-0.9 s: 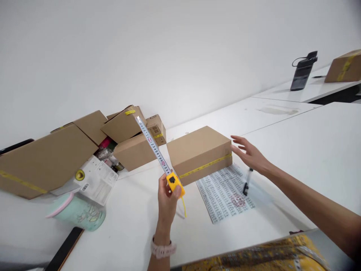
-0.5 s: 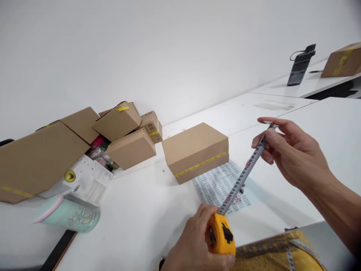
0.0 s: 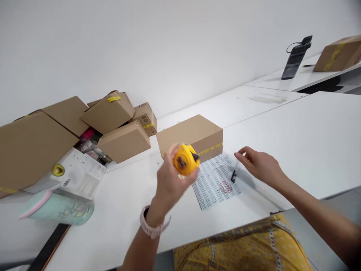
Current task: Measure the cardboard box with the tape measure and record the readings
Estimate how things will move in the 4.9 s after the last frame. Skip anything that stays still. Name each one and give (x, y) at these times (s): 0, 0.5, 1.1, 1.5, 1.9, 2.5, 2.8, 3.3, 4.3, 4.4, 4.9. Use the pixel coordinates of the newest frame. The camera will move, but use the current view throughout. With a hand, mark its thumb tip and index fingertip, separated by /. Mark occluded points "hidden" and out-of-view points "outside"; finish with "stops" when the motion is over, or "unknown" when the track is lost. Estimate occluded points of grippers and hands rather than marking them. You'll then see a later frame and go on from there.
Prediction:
yellow tape measure: (186, 160) (171, 134) stops
black and clear pen: (236, 170) (262, 162) (257, 175) (254, 168) (253, 163) stops
left hand: (197, 169)/(180, 145) (179, 139)/(176, 129) (229, 209)/(226, 180) (226, 199)/(227, 180) stops
right hand: (233, 156)/(237, 158) (256, 154)/(248, 154) (235, 168)/(232, 170) (227, 167)/(230, 170) (228, 169)/(235, 175) stops

